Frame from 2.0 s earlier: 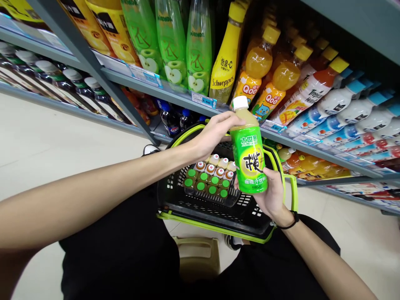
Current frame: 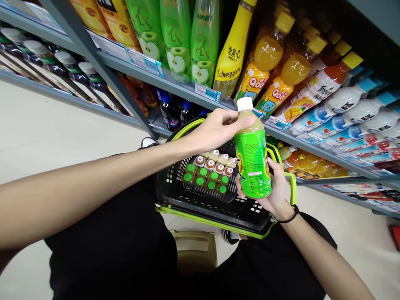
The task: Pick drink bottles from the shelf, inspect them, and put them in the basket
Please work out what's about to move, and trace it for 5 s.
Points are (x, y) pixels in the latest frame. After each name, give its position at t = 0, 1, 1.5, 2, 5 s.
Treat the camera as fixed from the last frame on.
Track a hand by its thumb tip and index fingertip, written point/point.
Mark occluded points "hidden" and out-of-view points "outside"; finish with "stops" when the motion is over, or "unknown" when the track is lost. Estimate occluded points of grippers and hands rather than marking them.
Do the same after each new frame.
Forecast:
green-label juice bottle with white cap: (252, 152) (245, 165) (242, 166) (244, 167) (245, 163)
left hand: (259, 118)/(250, 133) (242, 144)/(231, 161) unknown
right hand: (266, 157)/(240, 165) (251, 165)/(233, 175) (249, 168)/(229, 176) (251, 165)/(231, 179) (247, 191)/(236, 197)

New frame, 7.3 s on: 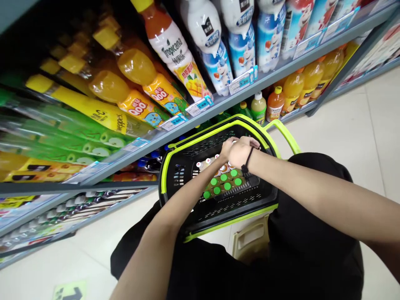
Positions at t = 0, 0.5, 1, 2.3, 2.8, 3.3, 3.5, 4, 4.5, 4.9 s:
green-label juice bottle with white cap: hidden hidden hidden hidden outside (194, 183) (192, 187) (182, 186) (191, 188) (192, 189)

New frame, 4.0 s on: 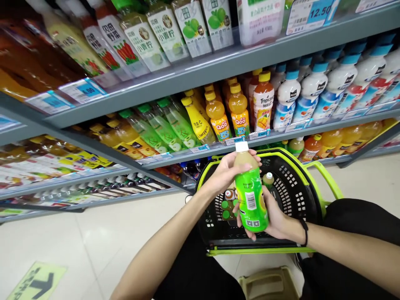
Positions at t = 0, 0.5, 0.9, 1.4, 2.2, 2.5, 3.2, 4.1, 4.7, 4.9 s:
green-label juice bottle with white cap: (250, 189) (251, 194) (251, 195) (251, 195) (251, 196) (251, 196) (251, 196) (237, 179) (239, 168) (240, 167)
left hand: (253, 166)/(256, 156) (261, 169)/(256, 167) (259, 172)/(255, 169) (259, 172)/(254, 169) (259, 172)/(255, 169) (259, 172)/(255, 169) (259, 172)/(256, 169) (226, 146)/(237, 147) (214, 141)/(229, 144) (214, 142)/(230, 145)
right hand: (254, 184)/(230, 209) (258, 189)/(236, 203) (255, 188)/(235, 198) (255, 189)/(235, 199) (256, 187)/(236, 202) (256, 189)/(236, 202) (258, 191)/(236, 199) (251, 199)/(238, 193) (255, 191)/(259, 159) (259, 188)/(260, 161)

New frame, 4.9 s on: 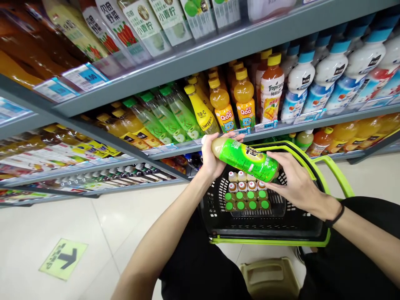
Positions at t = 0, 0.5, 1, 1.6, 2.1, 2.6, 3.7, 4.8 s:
green-label juice bottle with white cap: (244, 158) (241, 157) (245, 154) (253, 157) (260, 163) (280, 178) (272, 184) (269, 186)
left hand: (218, 132)/(235, 136) (218, 131)/(235, 127) (223, 132)/(236, 124) (239, 137)/(243, 137) (248, 137)/(254, 142) (278, 168)/(268, 158) (276, 187)/(271, 180) unknown
right hand: (264, 180)/(266, 153) (257, 185)/(265, 154) (269, 166)/(258, 176) (271, 162)/(252, 190) (269, 173)/(263, 166) (283, 144)/(279, 163) (277, 158)/(286, 163) unknown

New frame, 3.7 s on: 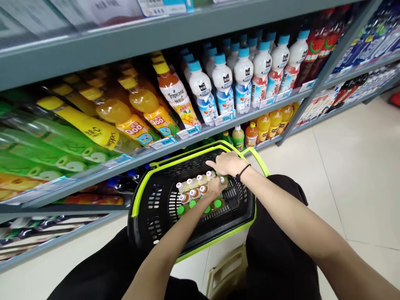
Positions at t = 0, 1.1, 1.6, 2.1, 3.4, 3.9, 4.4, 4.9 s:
green-label juice bottle with white cap: (222, 183) (214, 188) (214, 188) (214, 188) hidden hidden hidden hidden
green-label juice bottle with white cap: hidden outside outside hidden (162, 216) (164, 217) (165, 215) (170, 213)
right hand: (206, 163)/(220, 164) outside unknown

